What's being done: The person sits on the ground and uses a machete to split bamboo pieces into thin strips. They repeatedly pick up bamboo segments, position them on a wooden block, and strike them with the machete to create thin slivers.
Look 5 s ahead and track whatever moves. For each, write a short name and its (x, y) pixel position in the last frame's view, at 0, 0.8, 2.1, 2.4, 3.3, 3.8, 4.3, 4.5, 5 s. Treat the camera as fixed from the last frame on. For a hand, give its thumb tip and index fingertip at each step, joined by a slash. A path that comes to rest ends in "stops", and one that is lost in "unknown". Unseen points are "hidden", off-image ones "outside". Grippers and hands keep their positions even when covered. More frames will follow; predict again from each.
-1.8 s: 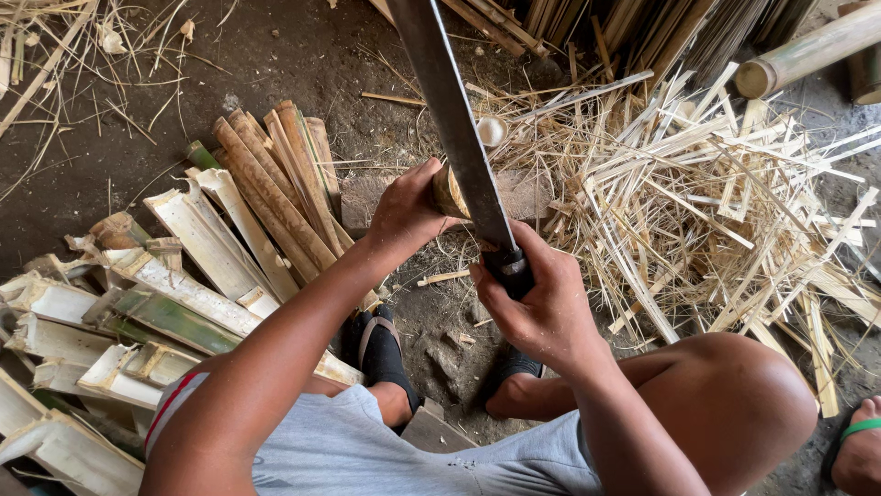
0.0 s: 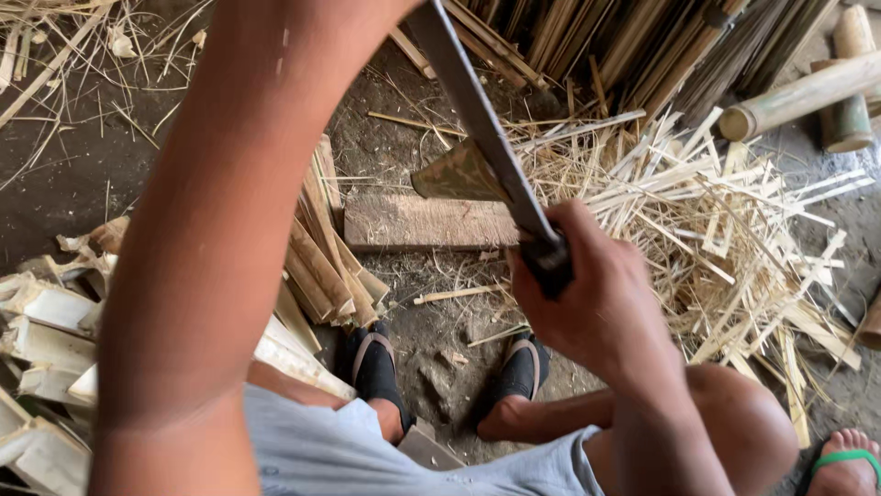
machete with dark handle: (485, 131) (425, 196) (394, 154) (408, 207) (386, 185) (426, 224) (443, 218) (381, 203) (416, 211)
split bamboo piece, green outside and pale inside: (461, 171) (452, 171) (375, 128) (381, 149) (383, 199) (353, 185) (370, 192) (379, 209) (380, 207)
left hand: (410, 10)/(392, 30) (423, 99)/(414, 123) (388, 99)/(383, 111) (372, 93)/(367, 103) (357, 166)/(350, 191) (309, 128)/(305, 164) (344, 161)/(331, 188) (375, 196)/(342, 217) (373, 193)/(346, 212)
right hand: (520, 265)/(539, 248) (447, 250)/(458, 242) (421, 251)/(432, 240) (421, 268)/(435, 255) (415, 289)/(430, 271) (441, 285)/(448, 275) (466, 283)/(474, 274) (457, 313)/(468, 293) (452, 310)/(458, 297)

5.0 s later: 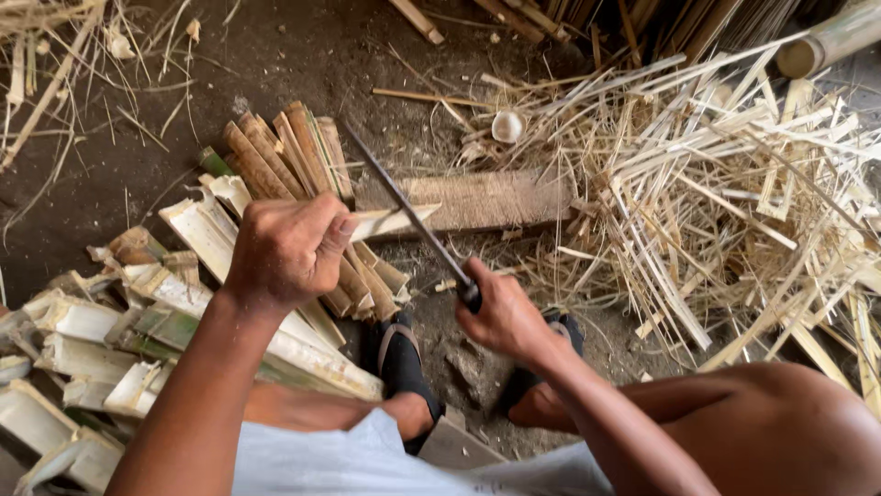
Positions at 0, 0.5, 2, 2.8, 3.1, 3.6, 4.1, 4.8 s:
machete with dark handle: (412, 214) (437, 202) (422, 215) (431, 228) (384, 185) (438, 219) (437, 218) (383, 189)
split bamboo piece, green outside and pale inside: (366, 223) (352, 203) (355, 177) (350, 176) (334, 169) (354, 168) (352, 169) (344, 169)
left hand: (356, 211)/(333, 231) (312, 193)/(308, 211) (333, 170)/(303, 160) (350, 174)/(314, 155) (361, 167)/(323, 154) (344, 149)/(309, 151) (333, 146)/(303, 148) (314, 126)/(281, 144)
right hand: (457, 310)/(462, 297) (479, 268)/(484, 254) (445, 281)/(453, 267) (453, 291)/(461, 273) (432, 304)/(442, 287) (457, 282)/(459, 270) (464, 284)/(463, 270) (431, 289)/(437, 276)

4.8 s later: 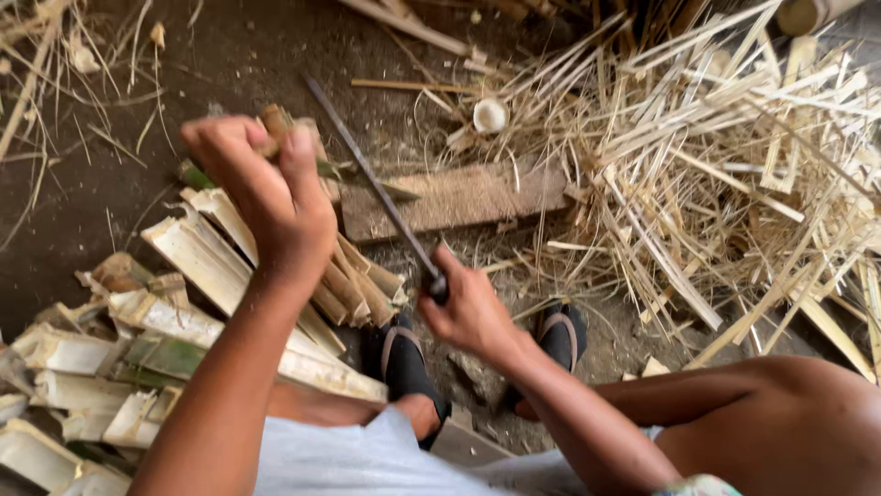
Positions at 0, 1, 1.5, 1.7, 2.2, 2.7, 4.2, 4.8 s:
machete with dark handle: (377, 187) (454, 209) (480, 215) (457, 222) (399, 175) (432, 199) (407, 181) (409, 156)
split bamboo piece, green outside and pale inside: (337, 171) (424, 268) (355, 151) (363, 154) (349, 156) (349, 154) (338, 138) (340, 117)
left hand: (305, 128)/(271, 147) (426, 236)/(428, 229) (381, 143)/(384, 132) (305, 115)/(316, 106) (247, 105)/(264, 141) (247, 102)/(265, 140) (313, 138)/(288, 117) (367, 115)/(313, 106)
right hand: (429, 288)/(435, 274) (464, 277)/(471, 265) (480, 280)/(492, 270) (460, 280)/(467, 271) (432, 254)/(438, 247) (445, 252)/(454, 248) (450, 267)/(454, 262) (441, 268)/(450, 254)

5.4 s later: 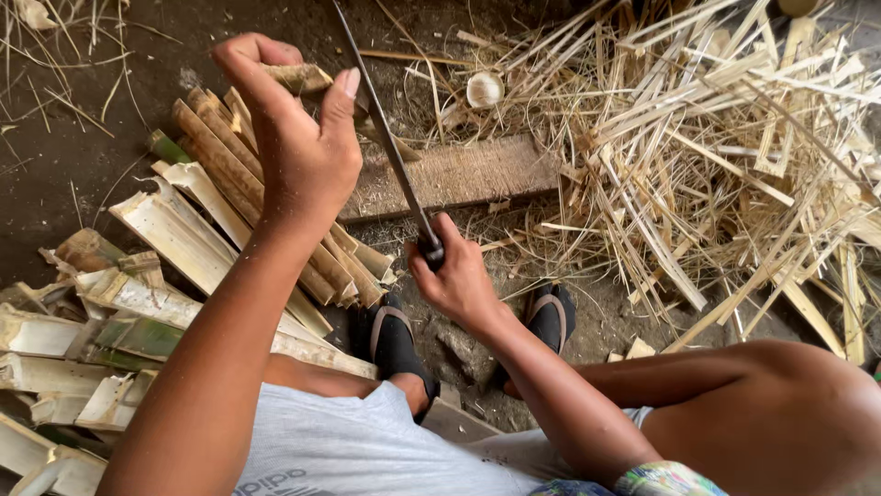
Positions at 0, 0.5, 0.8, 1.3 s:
machete with dark handle: (388, 141) (441, 210) (387, 155) (384, 156)
split bamboo piece, green outside and pale inside: (330, 105) (324, 137) (348, 149) (342, 150)
left hand: (339, 83)/(285, 73) (290, 139)/(294, 76) (282, 136)/(313, 119) (271, 137)/(306, 132)
right hand: (424, 258)/(428, 248) (453, 271)/(461, 265) (424, 256)/(432, 251) (436, 261)/(444, 244)

